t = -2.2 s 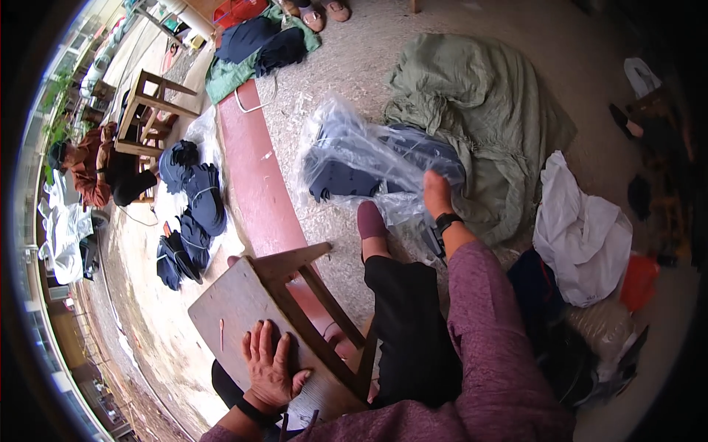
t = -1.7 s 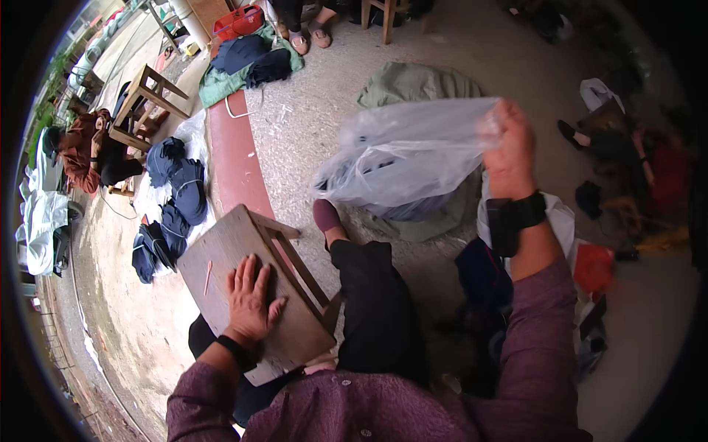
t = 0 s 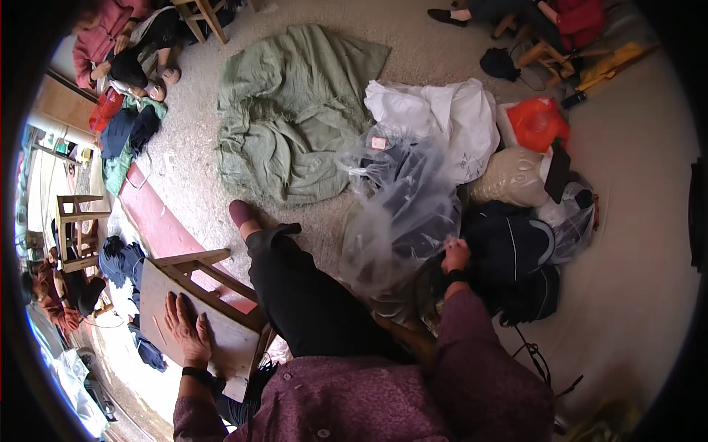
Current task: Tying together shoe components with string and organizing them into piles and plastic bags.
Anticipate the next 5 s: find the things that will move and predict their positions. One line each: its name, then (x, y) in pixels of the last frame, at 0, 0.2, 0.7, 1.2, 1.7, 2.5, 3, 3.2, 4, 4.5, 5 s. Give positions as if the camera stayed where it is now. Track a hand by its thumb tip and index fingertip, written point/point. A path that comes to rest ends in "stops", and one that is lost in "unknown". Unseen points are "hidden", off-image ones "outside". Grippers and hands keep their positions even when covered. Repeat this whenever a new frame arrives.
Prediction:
clear plastic bag: (398, 210) (416, 214) (244, 235) (244, 235) (246, 153) (295, 75) (377, 138) hidden hidden hidden (50, 336)
tied bundle of navy shoe uppers: (398, 177) (403, 192) (313, 174) stops
fanned stack of navy shoe uppers: (415, 227) (406, 251) (374, 211) (340, 172) (340, 172) (261, 234) hidden hidden hidden hidden (377, 239)
left hand: (201, 316)/(178, 295) (206, 308)/(183, 286) (210, 311)/(186, 288) (220, 327)/(191, 305) (223, 334)/(195, 309) (223, 326)/(192, 299) (271, 252)/(225, 203) (292, 226)/(275, 196) (296, 234)/(309, 224) (96, 388)/(100, 359) unknown
right hand: (449, 241)/(448, 241) (494, 182)/(491, 184) unknown

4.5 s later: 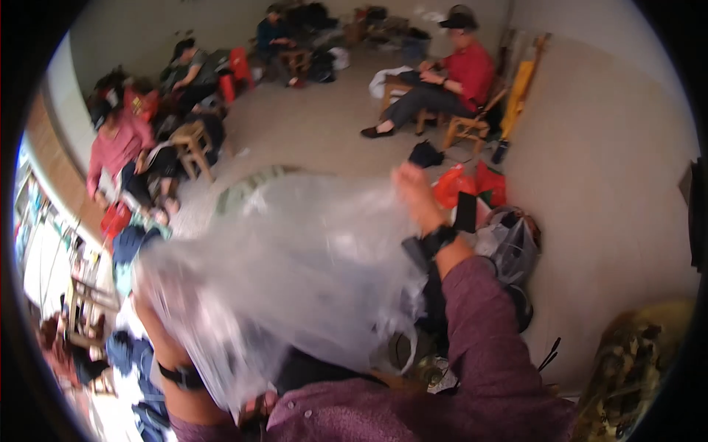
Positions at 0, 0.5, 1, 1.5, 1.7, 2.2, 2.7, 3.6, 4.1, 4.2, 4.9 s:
clear plastic bag: (282, 276) (167, 225) (106, 168) (151, 230) (158, 306) outside outside stops
right hand: (404, 173)/(408, 181) (306, 45)/(307, 46) outside (178, 113)/(164, 111) (99, 327)/(97, 324) (193, 302)/(193, 305) (212, 356)/(211, 358) (213, 402)/(205, 399) (222, 398)/(217, 391) stops

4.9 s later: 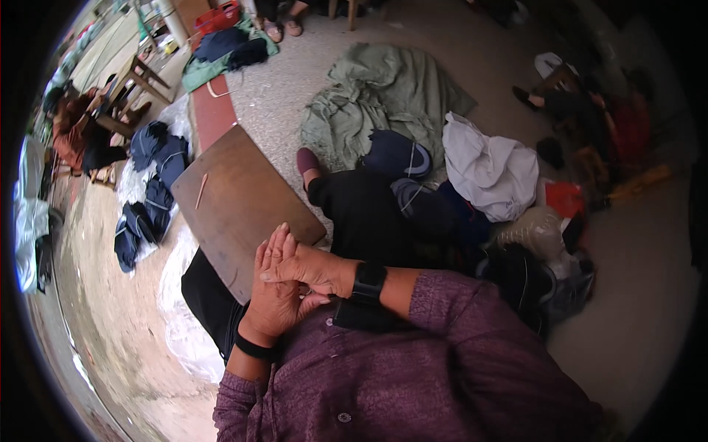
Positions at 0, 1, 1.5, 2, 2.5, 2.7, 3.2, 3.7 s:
fanned stack of navy shoe uppers: (423, 204) (432, 215) (419, 218) (426, 214) (406, 199) stops
white string loop: hidden (427, 208) (421, 197) (423, 210) (424, 150) (436, 179) (565, 225) hidden
left hand: (330, 301)/(294, 234) (297, 247)/(276, 217) (289, 261)/(268, 226) (291, 250)/(271, 222) (290, 247)/(270, 218) (290, 244)/(270, 214) (282, 238)/(263, 209) unknown
right hand: (264, 273)/(255, 262) (423, 211)/(421, 213) (413, 203)/(415, 206) (431, 189)/(435, 194) (422, 151)/(423, 159) (438, 181)/(440, 187) (565, 225)/(564, 224) (575, 252)/(574, 252)

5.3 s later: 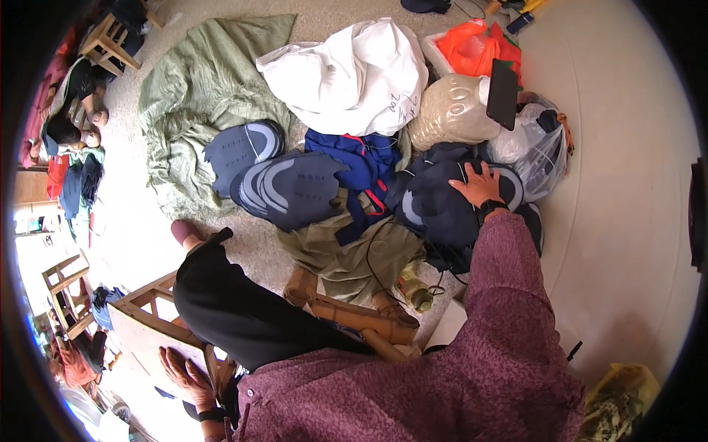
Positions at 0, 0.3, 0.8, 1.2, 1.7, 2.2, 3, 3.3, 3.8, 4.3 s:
white string loop: hidden hidden hidden hidden (388, 227) (438, 150) (501, 100) stops
right hand: (452, 183)/(469, 165) (455, 181)/(470, 163) (391, 246)/(393, 244) (385, 246)/(391, 241) (388, 234)/(391, 235) (449, 142)/(451, 146) (524, 106)/(522, 103) (449, 179)/(448, 182) (438, 167)/(445, 166) (435, 184)/(454, 166)

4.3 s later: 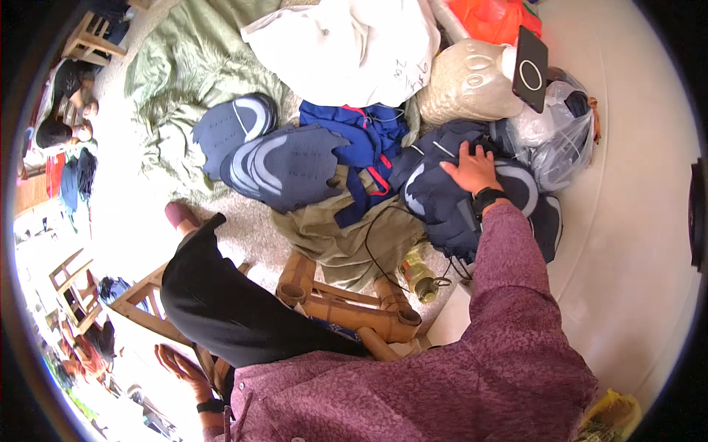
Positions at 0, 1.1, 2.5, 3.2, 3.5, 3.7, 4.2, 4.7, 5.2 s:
white string loop: hidden hidden (531, 70) (532, 62) (525, 56) (532, 63) (531, 74) stops
left hand: (172, 356)/(159, 346) (166, 358)/(153, 351) (171, 341)/(157, 333) (170, 340)/(157, 332) (169, 341)/(157, 333) (169, 341)/(156, 332) (170, 344)/(156, 337) (172, 351)/(158, 344) (170, 352)/(155, 346)
right hand: (446, 163)/(467, 143) (475, 138)/(474, 140) (545, 81)/(543, 78) (543, 64)/(546, 65) (523, 56)/(527, 59) (534, 59)/(535, 60) (459, 35)/(459, 30) (403, 57)/(408, 55) (399, 72)/(404, 66)

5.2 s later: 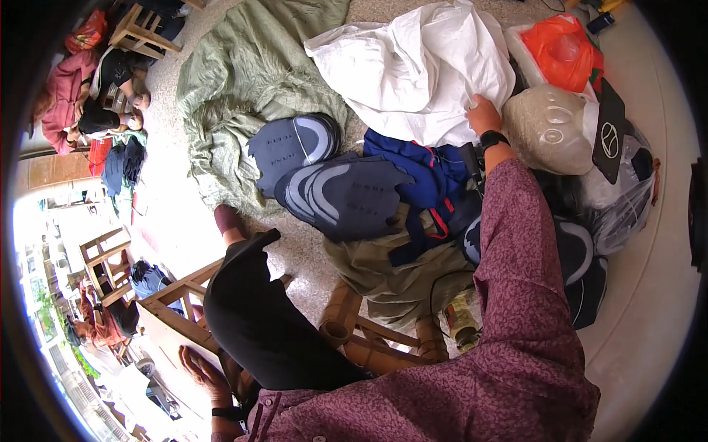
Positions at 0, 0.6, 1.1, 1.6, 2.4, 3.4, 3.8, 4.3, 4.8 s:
fanned stack of navy shoe uppers: (343, 198) (343, 198) (343, 198) (343, 198) (343, 198) (343, 198) (343, 198) (341, 200) (322, 202)
white string loop: hidden hidden (453, 119) (477, 121) (596, 133) hidden hidden hidden hidden
right hand: (470, 107)/(476, 101) (475, 117)/(480, 105) (456, 113)/(457, 117) (480, 110)/(480, 108) (601, 136)/(602, 136) (378, 210)/(384, 208) (377, 217)/(387, 195) (369, 191)/(373, 158) (361, 221)/(359, 222)

